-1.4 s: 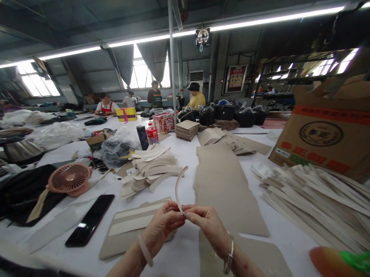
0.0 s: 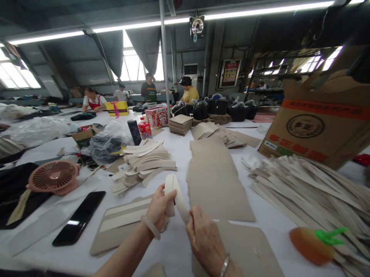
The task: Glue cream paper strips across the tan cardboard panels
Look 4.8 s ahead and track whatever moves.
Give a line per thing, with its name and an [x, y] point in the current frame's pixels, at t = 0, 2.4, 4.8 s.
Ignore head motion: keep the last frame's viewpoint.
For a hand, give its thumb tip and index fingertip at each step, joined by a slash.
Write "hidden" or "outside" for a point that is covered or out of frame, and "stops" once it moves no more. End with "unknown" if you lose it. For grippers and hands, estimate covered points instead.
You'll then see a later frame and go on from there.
wide cream paper strip: [176, 189] [223, 250] [223, 248]
right hand: [192, 219]/[187, 224] [269, 251]/[278, 264] [273, 255]/[275, 260]

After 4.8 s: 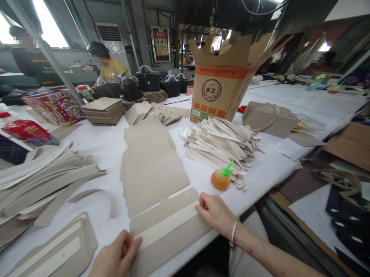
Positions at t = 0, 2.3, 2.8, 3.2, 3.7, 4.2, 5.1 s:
narrow cream paper strip: hidden hidden [148, 235] [164, 225] [163, 210] [166, 205] [163, 211]
right hand: [200, 206]/[201, 209] [188, 152]/[190, 149] [161, 234]/[159, 238] [193, 207]/[198, 208] [191, 191]/[197, 195] stops

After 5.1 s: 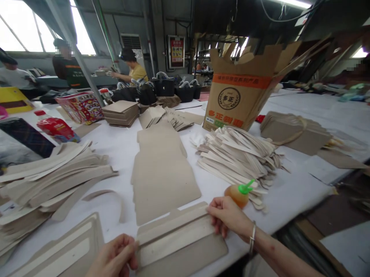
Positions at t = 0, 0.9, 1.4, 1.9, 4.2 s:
narrow cream paper strip: [172, 224] [177, 219] [171, 222] [175, 220] [181, 220]
left hand: [143, 236]/[134, 254] [143, 228]/[138, 243] unknown
right hand: [204, 207]/[211, 213] [201, 205]/[210, 215] [202, 204]/[208, 211] [202, 205]/[209, 213] [217, 217]/[197, 214]

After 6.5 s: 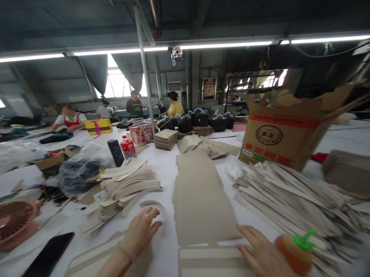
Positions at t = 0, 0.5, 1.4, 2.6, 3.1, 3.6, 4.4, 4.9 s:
tan cardboard panel: [205, 217] [201, 215] [210, 254] outside outside stops
glue bottle with green nozzle: [294, 253] [294, 253] [294, 253] [294, 253] [294, 253] [294, 253] [312, 269] outside
left hand: [159, 222]/[160, 218] [179, 226]/[177, 212] [182, 243]/[179, 250] [186, 255]/[177, 274] unknown
right hand: [241, 245]/[233, 228] [231, 223]/[229, 211] [254, 236]/[260, 241] outside outside [275, 274]/outside [311, 276]/[305, 251] outside

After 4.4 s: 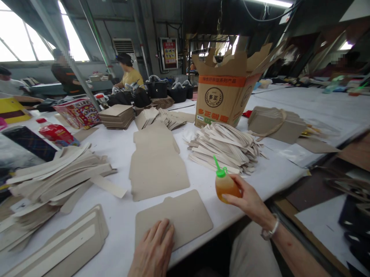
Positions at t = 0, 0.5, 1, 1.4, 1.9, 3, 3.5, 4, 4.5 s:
glue bottle with green nozzle: [227, 189] [255, 201] [231, 208] [224, 216] [220, 214] [219, 211] [224, 214] [212, 198] [176, 218]
left hand: [167, 242]/[174, 227] [167, 244]/[174, 227] [167, 243]/[173, 227] [166, 242]/[173, 228] [166, 243]/[173, 228] [167, 242]/[173, 227] [167, 243]/[173, 228] [166, 248]/[173, 229] [175, 257]/[172, 236]
right hand: [225, 194]/[225, 179] [263, 193]/[253, 183] [226, 214]/[232, 190] [219, 229]/[223, 200] [215, 224]/[220, 198] [213, 221]/[217, 196] [220, 224]/[223, 198] [215, 194]/[211, 187] [171, 227]/[178, 198]

